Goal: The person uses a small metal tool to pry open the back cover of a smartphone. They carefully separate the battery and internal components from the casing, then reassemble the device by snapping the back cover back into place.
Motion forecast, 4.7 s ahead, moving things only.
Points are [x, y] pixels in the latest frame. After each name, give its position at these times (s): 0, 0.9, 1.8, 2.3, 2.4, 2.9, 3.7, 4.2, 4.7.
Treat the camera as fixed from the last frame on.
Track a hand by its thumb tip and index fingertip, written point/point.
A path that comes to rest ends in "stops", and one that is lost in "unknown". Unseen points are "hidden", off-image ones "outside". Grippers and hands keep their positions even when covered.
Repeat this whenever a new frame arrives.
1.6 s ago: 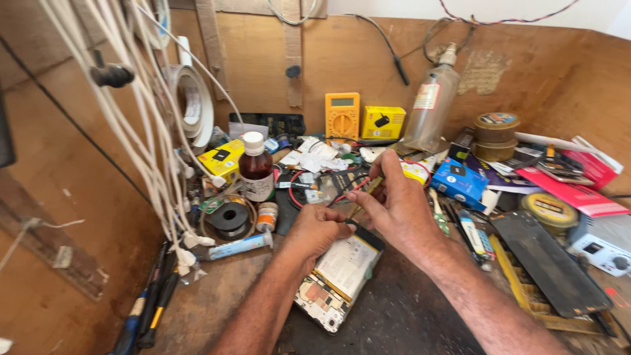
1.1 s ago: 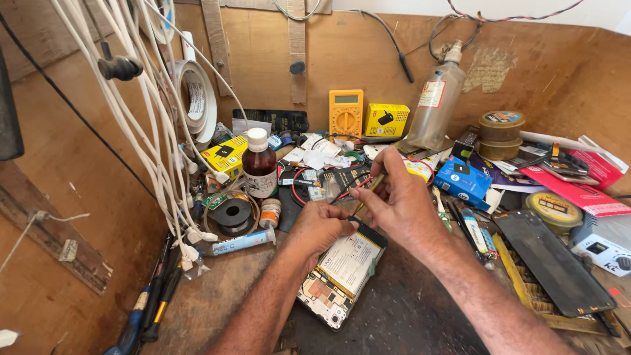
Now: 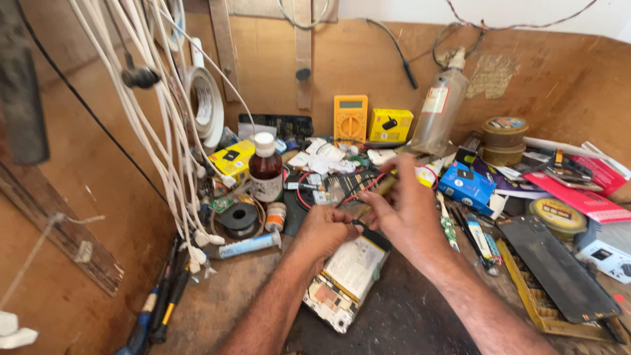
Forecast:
opened smartphone with exposed battery: [346, 276] [388, 268] [388, 273] [388, 275] stops
small brass screwdriver with black cap: [376, 195] [431, 260] [447, 222] [439, 220] [436, 221] [425, 214] [410, 214] stops
left hand: [363, 231]/[360, 228] [371, 214]/[376, 214] [380, 228]/[383, 221] [380, 230]/[382, 221] [379, 230]/[382, 221] [380, 229]/[384, 221] [374, 235]/[384, 215] [379, 226]/[383, 215] [379, 228]/[384, 215]
right hand: [367, 193]/[382, 175] [391, 236]/[400, 236] [429, 226]/[436, 225] [420, 226]/[430, 221] [417, 228]/[428, 224] [411, 211]/[415, 212] [395, 214]/[397, 214] [392, 215]/[391, 211] [390, 218]/[390, 213]

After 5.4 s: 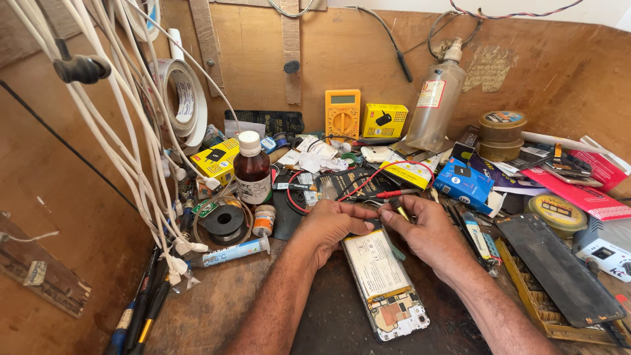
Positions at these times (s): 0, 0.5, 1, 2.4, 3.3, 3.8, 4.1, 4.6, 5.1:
small brass screwdriver with black cap: [403, 214] [401, 214] [419, 190] [409, 211] [406, 210] [400, 197] [398, 197] [392, 192] [393, 194]
right hand: [384, 216]/[379, 213] [379, 215]/[384, 217] [414, 188]/[404, 196] [417, 207]/[425, 190] [410, 203]/[417, 194] [393, 197]/[400, 179] [390, 198]/[397, 175] [385, 194]/[401, 175] [379, 193]/[396, 173]

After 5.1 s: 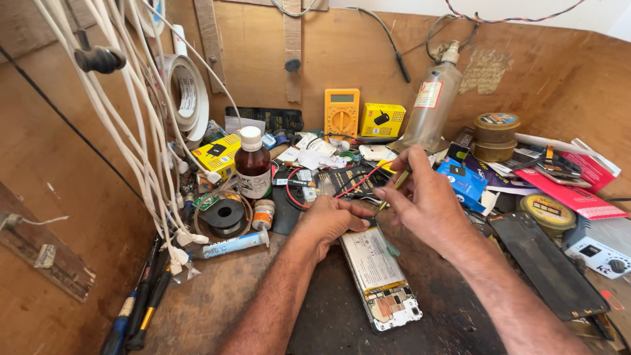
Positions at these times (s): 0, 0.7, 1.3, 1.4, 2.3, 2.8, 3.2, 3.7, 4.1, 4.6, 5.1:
right hand: [379, 190]/[397, 170] [381, 190]/[401, 172] [379, 190]/[390, 168] [379, 190]/[392, 169] [380, 196]/[403, 176] [377, 195]/[398, 173] [377, 194]/[393, 169] [378, 194]/[391, 170] [383, 197]/[405, 180] [382, 197]/[395, 181] [385, 196]/[403, 185]

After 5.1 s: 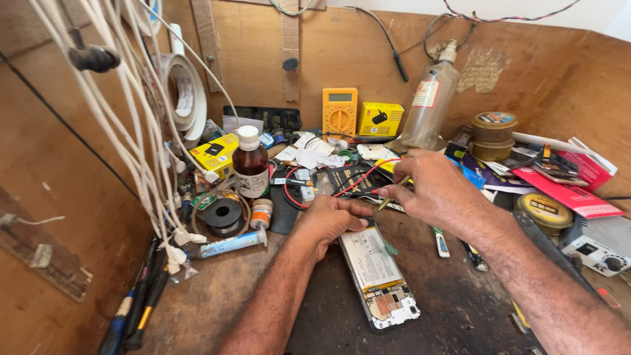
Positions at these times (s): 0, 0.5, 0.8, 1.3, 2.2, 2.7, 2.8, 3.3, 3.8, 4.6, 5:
opened smartphone with exposed battery: [377, 273] [375, 273] [378, 273] [378, 272] [375, 270] [376, 265] [382, 257] [389, 242] [384, 244] [390, 230] [396, 222]
small brass screwdriver with black cap: [393, 192] [390, 193] [390, 191] [394, 189] [404, 197] [426, 202] [424, 201] [415, 198] stops
left hand: [363, 229]/[369, 215] [361, 228]/[367, 214] [363, 228]/[368, 214] [363, 228]/[371, 213] [362, 227]/[370, 214] [367, 214]/[369, 211] [365, 204]/[368, 198] [366, 194]/[373, 187] [365, 192]/[368, 189] [359, 184]/[363, 180] [386, 213]/[378, 202]
right hand: [382, 196]/[400, 185] [380, 193]/[395, 188] [376, 196]/[393, 187] [382, 197]/[397, 188] [399, 201]/[412, 193] [422, 197]/[427, 190] [427, 200]/[426, 196] [384, 239]/[393, 221] [389, 220]/[384, 233] [384, 229]/[387, 219] [393, 228]/[402, 202]

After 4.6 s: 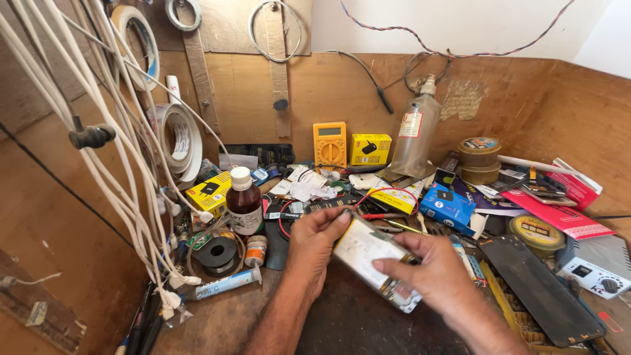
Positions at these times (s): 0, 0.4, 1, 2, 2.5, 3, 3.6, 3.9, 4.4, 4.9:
opened smartphone with exposed battery: [381, 260] [386, 252] [378, 229] [389, 260] [382, 258] [380, 252] [383, 252] [373, 252] [373, 251] [388, 261]
left hand: [348, 216]/[352, 211] [375, 244]/[368, 232] [358, 221]/[358, 217] [367, 215]/[369, 199] [354, 212]/[356, 206] [351, 212]/[351, 207] [353, 213]/[352, 209] [348, 213]/[345, 208] [347, 214]/[349, 212] [355, 213]/[356, 209]
right hand: [375, 260]/[378, 249] [384, 258]/[392, 230] [408, 221]/[408, 214] [386, 239]/[377, 226] [409, 229]/[395, 233] [376, 254]/[379, 232] [378, 254]/[378, 224] [372, 250]/[365, 227] [369, 251]/[361, 224] [394, 232]/[386, 233]

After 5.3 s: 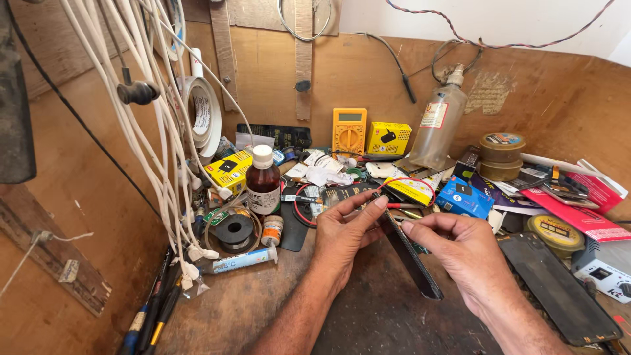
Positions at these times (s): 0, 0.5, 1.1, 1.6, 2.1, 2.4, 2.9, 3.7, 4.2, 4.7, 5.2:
right hand: [410, 228]/[405, 230] [410, 228]/[407, 232] [409, 228]/[406, 232] [410, 227]/[408, 235] [413, 222]/[407, 220] [411, 226]/[409, 226] [407, 227]/[409, 227] [398, 223]/[400, 227] stops

